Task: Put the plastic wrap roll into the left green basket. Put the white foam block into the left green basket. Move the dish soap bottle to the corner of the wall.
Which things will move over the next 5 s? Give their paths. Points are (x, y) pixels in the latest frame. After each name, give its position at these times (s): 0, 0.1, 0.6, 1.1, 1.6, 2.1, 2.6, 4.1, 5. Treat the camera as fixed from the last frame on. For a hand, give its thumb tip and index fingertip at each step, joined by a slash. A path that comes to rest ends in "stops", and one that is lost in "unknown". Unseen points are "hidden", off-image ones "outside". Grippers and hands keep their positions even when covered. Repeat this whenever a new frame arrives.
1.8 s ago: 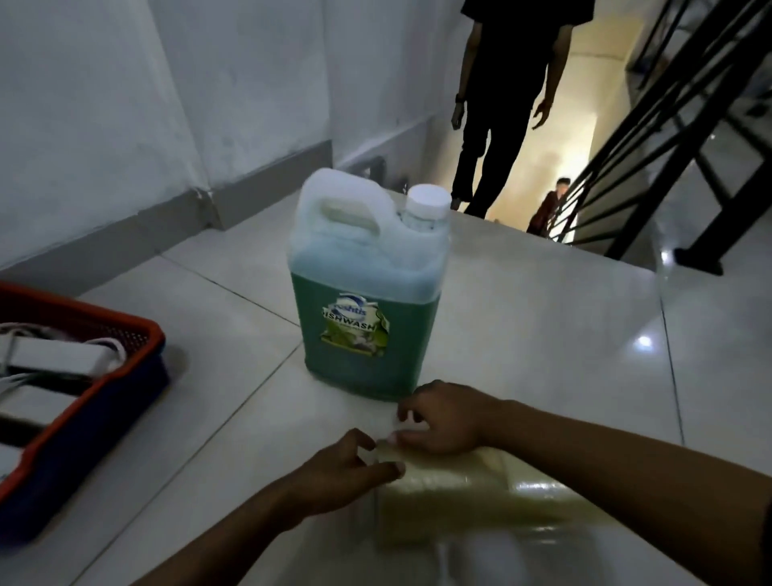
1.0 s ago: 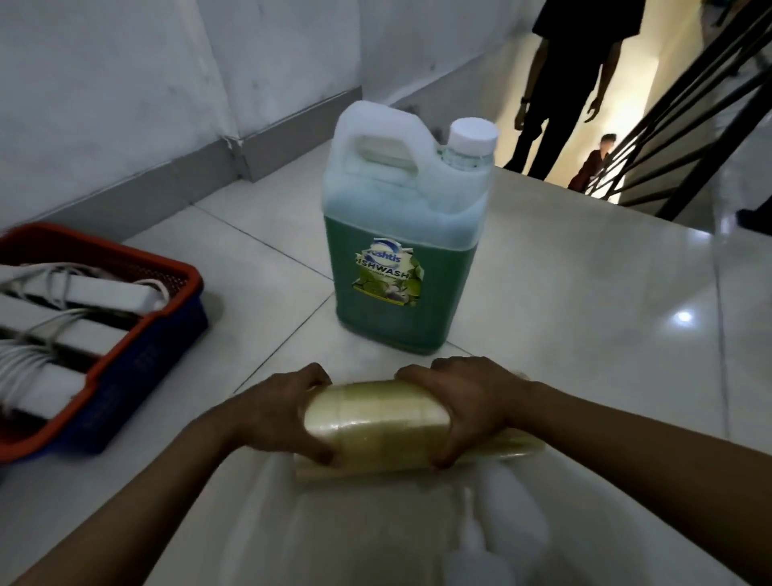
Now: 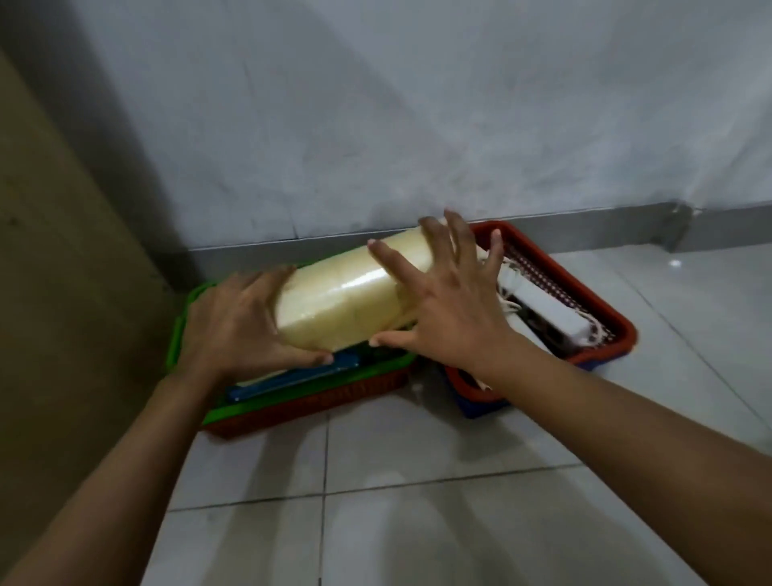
yellowish plastic wrap roll: (350, 296) (322, 292) (302, 330) (293, 341) (298, 328) stops
white translucent plastic bottle: outside outside outside outside outside outside outside (318, 283) (330, 283)
left hand: (336, 356)/(295, 266) (301, 346)/(264, 264) (283, 357)/(269, 306) (380, 317)/(364, 307) outside unknown
right hand: (373, 339)/(378, 237) (338, 329)/(341, 234) (320, 330)/(328, 288) (382, 375)/(376, 339) outside/(577, 558) outside outside (353, 280)/(335, 247) (771, 262)/outside

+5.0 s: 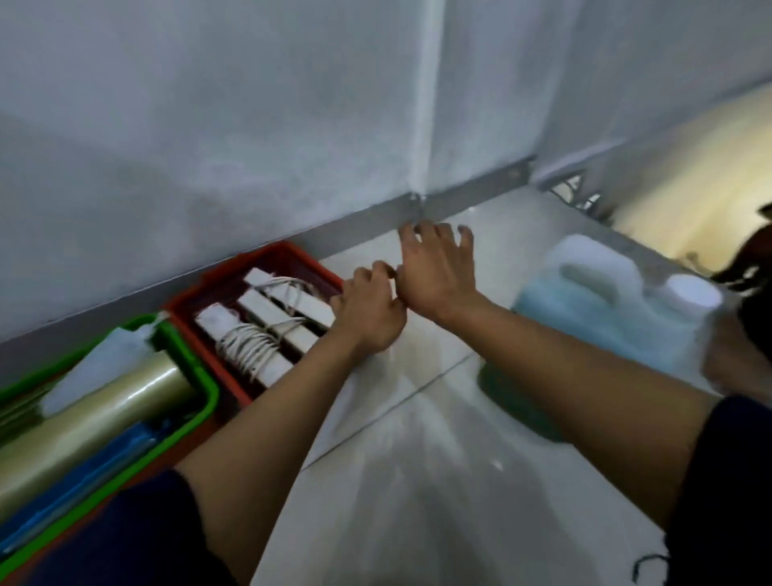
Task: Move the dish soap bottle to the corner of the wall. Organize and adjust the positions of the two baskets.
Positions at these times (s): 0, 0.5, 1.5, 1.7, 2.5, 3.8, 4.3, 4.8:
green dish soap jug: (603, 332) (582, 336) (370, 170) (351, 171) (362, 194) stops
green plastic basket: (96, 447) (96, 447) (96, 447) (96, 447) (96, 447) (96, 447) (46, 468) (53, 461)
red basket holding power strips: (259, 326) (259, 326) (259, 326) (259, 326) (259, 326) (259, 326) (293, 328) (294, 325)
left hand: (399, 294)/(388, 272) (573, 263)/(577, 241) (353, 156)/(346, 148) (323, 160)/(319, 154) (350, 195)/(311, 139) (346, 232)/(328, 221) (218, 373)/(187, 359) (214, 382)/(211, 416)
right hand: (396, 264)/(404, 223) (569, 277)/(575, 272) (347, 164)/(341, 163) (331, 158)/(325, 159) (347, 207)/(326, 133) (349, 221)/(391, 222) (308, 297)/(334, 271) (348, 283)/(359, 292)

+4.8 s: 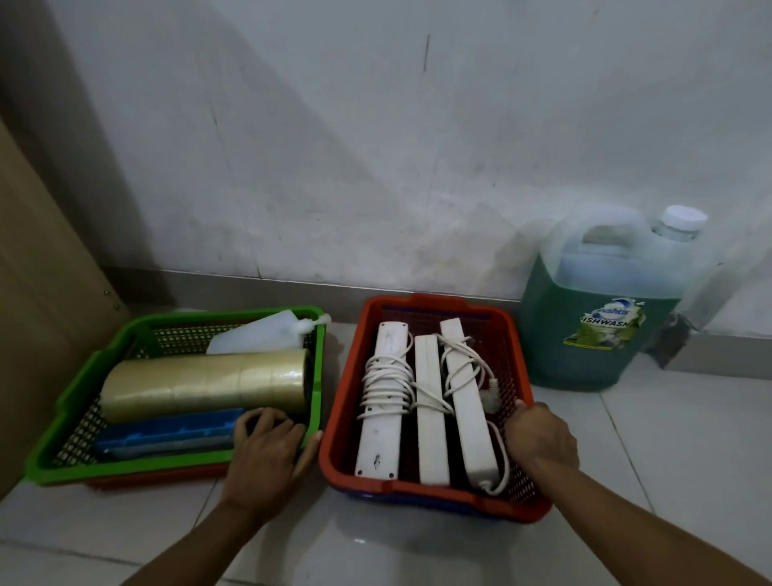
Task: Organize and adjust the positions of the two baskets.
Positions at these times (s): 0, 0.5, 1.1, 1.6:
green plastic basket: (183, 396) (217, 372) (239, 348) (241, 347)
red basket holding power strips: (432, 405) (436, 394) (432, 393) (437, 388)
left hand: (317, 424)/(298, 453) (328, 407)/(305, 432) (353, 403)/(338, 385) (378, 477)/(376, 390)
right hand: (524, 397)/(532, 415) (512, 391)/(538, 379) (488, 385)/(507, 371) (420, 475)/(436, 442)

